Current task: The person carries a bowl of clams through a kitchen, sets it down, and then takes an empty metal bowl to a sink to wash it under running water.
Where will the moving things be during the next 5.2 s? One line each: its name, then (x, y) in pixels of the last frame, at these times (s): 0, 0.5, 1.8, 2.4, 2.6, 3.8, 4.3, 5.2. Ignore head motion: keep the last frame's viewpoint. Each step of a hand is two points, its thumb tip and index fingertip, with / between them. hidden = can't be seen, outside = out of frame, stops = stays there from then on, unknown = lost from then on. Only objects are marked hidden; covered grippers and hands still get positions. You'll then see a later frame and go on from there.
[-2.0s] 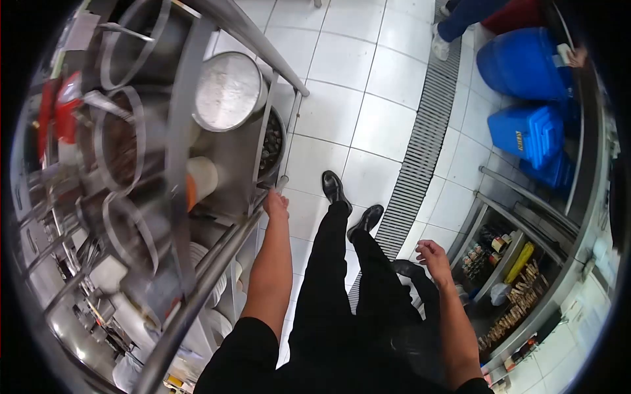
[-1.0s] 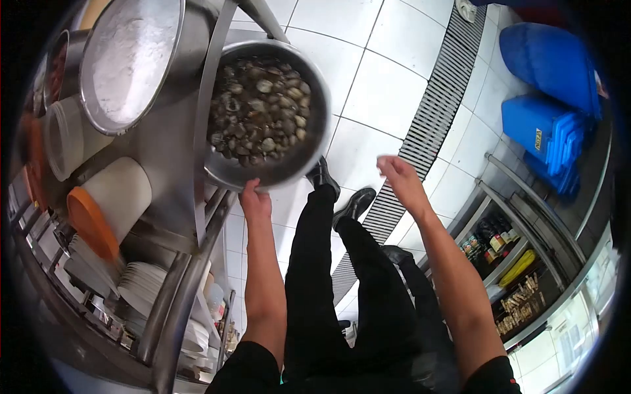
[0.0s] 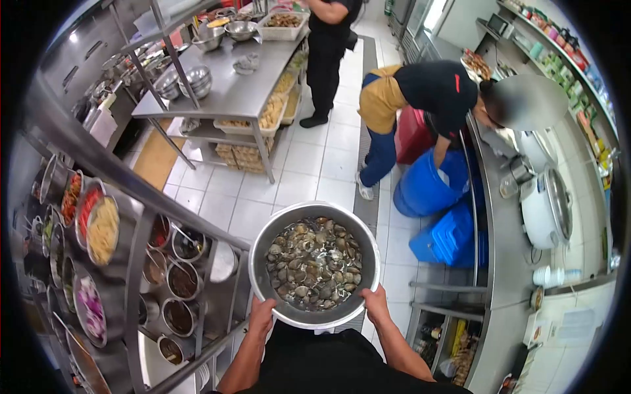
large metal basin: (314, 265) (326, 164) (394, 60) (420, 51) (425, 45) (393, 9) outside outside
pile of clams: (314, 264) (326, 164) (393, 60) (420, 52) (424, 45) (393, 9) outside outside
left hand: (275, 303)/(270, 285) (288, 195)/(285, 182) (370, 47)/(372, 47) (402, 37)/(404, 38) (408, 34)/(409, 35) (386, 2)/(384, 2) outside outside
right hand: (362, 293)/(361, 282) (376, 188)/(373, 180) (406, 70)/(409, 70) (426, 53)/(428, 55) (430, 47)/(434, 49) (406, 12)/(406, 13) outside outside

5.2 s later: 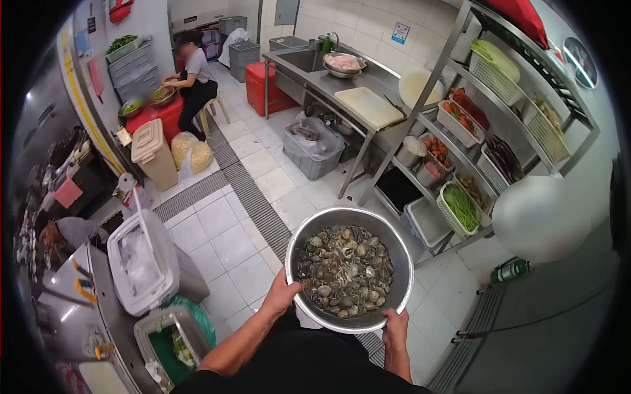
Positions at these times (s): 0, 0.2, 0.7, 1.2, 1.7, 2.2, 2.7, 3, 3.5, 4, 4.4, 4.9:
large metal basin: (349, 270) (353, 221) (357, 140) (373, 105) (374, 99) stops
small steel mixing bowl: hidden hidden hidden hidden hidden (333, 124) (308, 132) (299, 130) (275, 104) (290, 50) (298, 46) (308, 52)
white jar with yellow lid: hidden hidden hidden hidden (338, 111) (331, 119) (318, 125) (336, 123) hidden hidden hidden hidden
pile of clams: (345, 271) (348, 224) (354, 144) (373, 107) hidden hidden hidden hidden (373, 102) stops
left hand: (305, 286)/(304, 263) (310, 218)/(311, 201) (329, 121)/(329, 114) (338, 87)/(341, 87) (334, 124)/(335, 121) (327, 131)/(327, 129) (302, 137)/(302, 135) (293, 136)/(291, 133) (275, 109)/(270, 107) (286, 58)/(283, 56) (293, 51)/(290, 49) (300, 55)/(298, 52)
right hand: (387, 312)/(390, 301) (387, 256)/(389, 249) (379, 154)/(382, 153) (370, 109)/(364, 113) (329, 121)/(329, 125) (334, 125)/(337, 130) (328, 129)/(328, 132) (344, 124)/(344, 127) (299, 117)/(297, 119) (307, 69)/(306, 70) (315, 43)/(320, 44) (324, 49)/(328, 47)

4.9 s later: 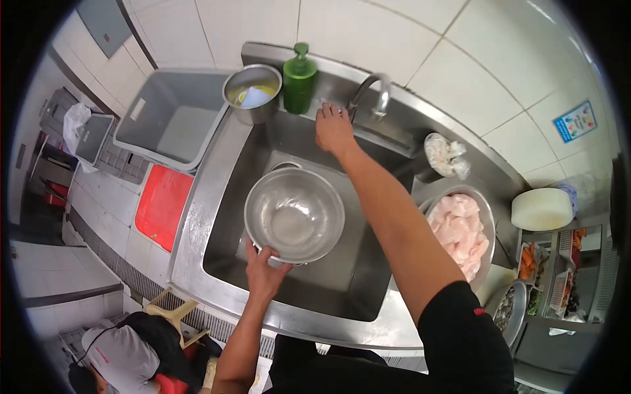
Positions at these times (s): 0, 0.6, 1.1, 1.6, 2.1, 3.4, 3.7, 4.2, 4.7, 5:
large metal basin: (508, 311) (508, 311) (508, 311) (508, 311) (508, 311) (508, 311) (508, 311) (508, 311) (503, 321) (519, 334)
small steel mixing bowl: (294, 215) (336, 191) (319, 183) (343, 195) (321, 243) (443, 329) (455, 326) (449, 328) stops
pile of clams: (504, 311) (504, 311) (504, 311) (504, 311) (504, 311) (504, 311) (504, 311) (504, 311) (499, 319) (516, 331)
left hand: (290, 265)/(276, 256) (302, 231)/(293, 219) (301, 214)/(289, 204) (317, 142)/(315, 131) (311, 138)/(317, 136) (450, 388)/(452, 387) (464, 384)/(470, 380) (474, 378)/(475, 372) (488, 347)/(486, 334) (503, 365)/(502, 353)
right hand: (317, 126)/(323, 109) (320, 151)/(324, 155) (330, 171)/(334, 174) (351, 178)/(363, 189) (383, 242)/(371, 248) (477, 381)/(473, 379) (473, 388)/(469, 385) (508, 362)/(507, 358) (527, 315)/(526, 311) (547, 319)/(546, 313)

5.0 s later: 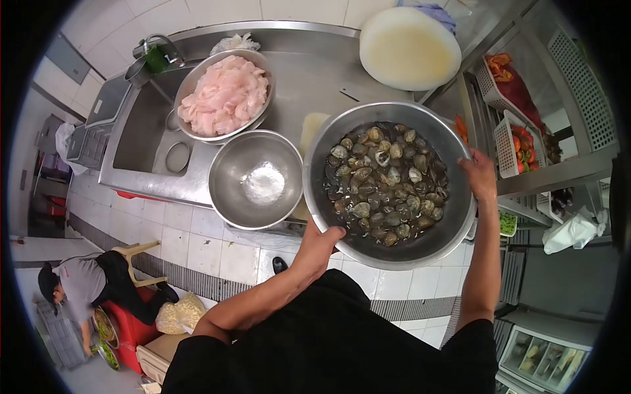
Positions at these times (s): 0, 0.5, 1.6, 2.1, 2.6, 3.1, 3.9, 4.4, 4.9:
large metal basin: (390, 185) (338, 183) (269, 147) (282, 127) (403, 172) (386, 177) (386, 177) (386, 177) hidden
small steel mixing bowl: (256, 179) (256, 179) (256, 179) (256, 179) (262, 175) (249, 197) (401, 296) (474, 320) (497, 342)
pile of clams: (385, 183) (307, 188) (224, 199) (224, 199) (233, 198) (236, 217) (421, 332) (484, 344) (505, 356)
left hand: (341, 231)/(334, 206) (277, 250)/(279, 225) (274, 230)/(278, 234) (276, 213)/(282, 217) (225, 221)/(225, 214) (223, 245)/(231, 231) (390, 343)/(393, 328) (475, 341)/(475, 333) (504, 350)/(504, 347)
right hand: (462, 160)/(461, 154) (419, 122)/(424, 116) (162, 87)/(170, 75) (198, 46)/(215, 31) (453, 216)/(456, 210) (415, 249)/(406, 244) (383, 390)/(379, 389) outside outside

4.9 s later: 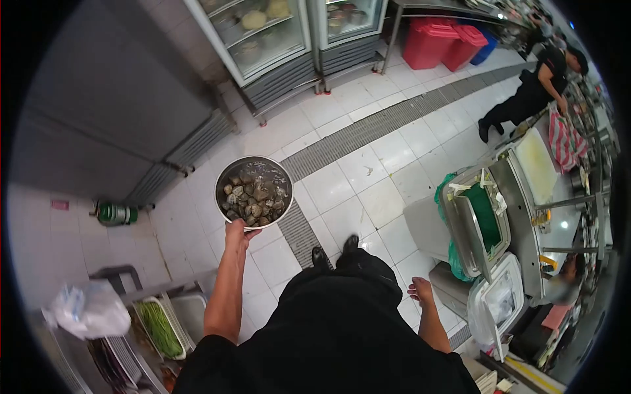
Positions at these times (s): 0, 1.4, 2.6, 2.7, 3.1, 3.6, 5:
small steel mixing bowl: (254, 192) (418, 36) (493, 29) (497, 33) (511, 37) (525, 47) (541, 89)
pile of clams: (254, 197) (421, 37) (493, 28) (497, 31) (511, 35) (524, 45) (542, 87)
left hand: (246, 222)/(245, 209) (407, 42)/(406, 45) (484, 26)/(484, 29) (488, 29)/(489, 31) (504, 32)/(504, 35) (518, 41)/(518, 44) (538, 82)/(537, 82)
right hand: (415, 279)/(413, 279) (477, 130)/(474, 133) (497, 35)/(498, 40) (500, 38)/(502, 43) (513, 42)/(514, 46) (527, 49)/(528, 53) (545, 80)/(544, 80)

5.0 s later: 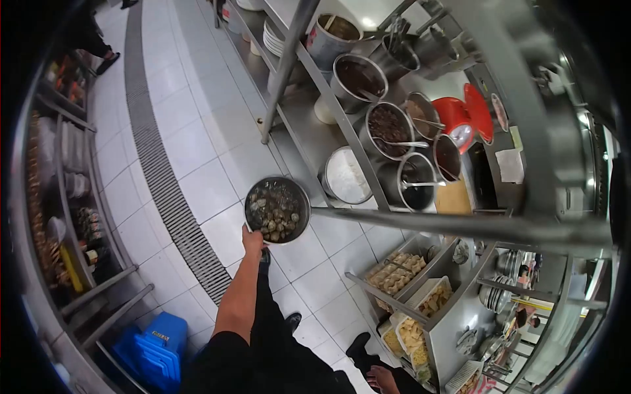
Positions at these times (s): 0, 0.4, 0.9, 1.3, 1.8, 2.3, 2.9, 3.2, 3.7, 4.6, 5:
small steel mixing bowl: (277, 209) (302, 178) (306, 178) (306, 178) hidden hidden hidden hidden hidden hidden hidden
pile of clams: (275, 211) (302, 178) (306, 178) hidden hidden hidden hidden hidden hidden hidden hidden
left hand: (259, 232)/(250, 221) (293, 186)/(284, 179) (289, 241)/(285, 237) (278, 286)/(269, 280) (323, 376)/(322, 374) outside outside outside outside outside outside
right hand: (374, 370)/(370, 371) (352, 361)/(351, 361) (354, 358)/(350, 358) (345, 392)/(341, 393) outside outside outside outside outside outside outside

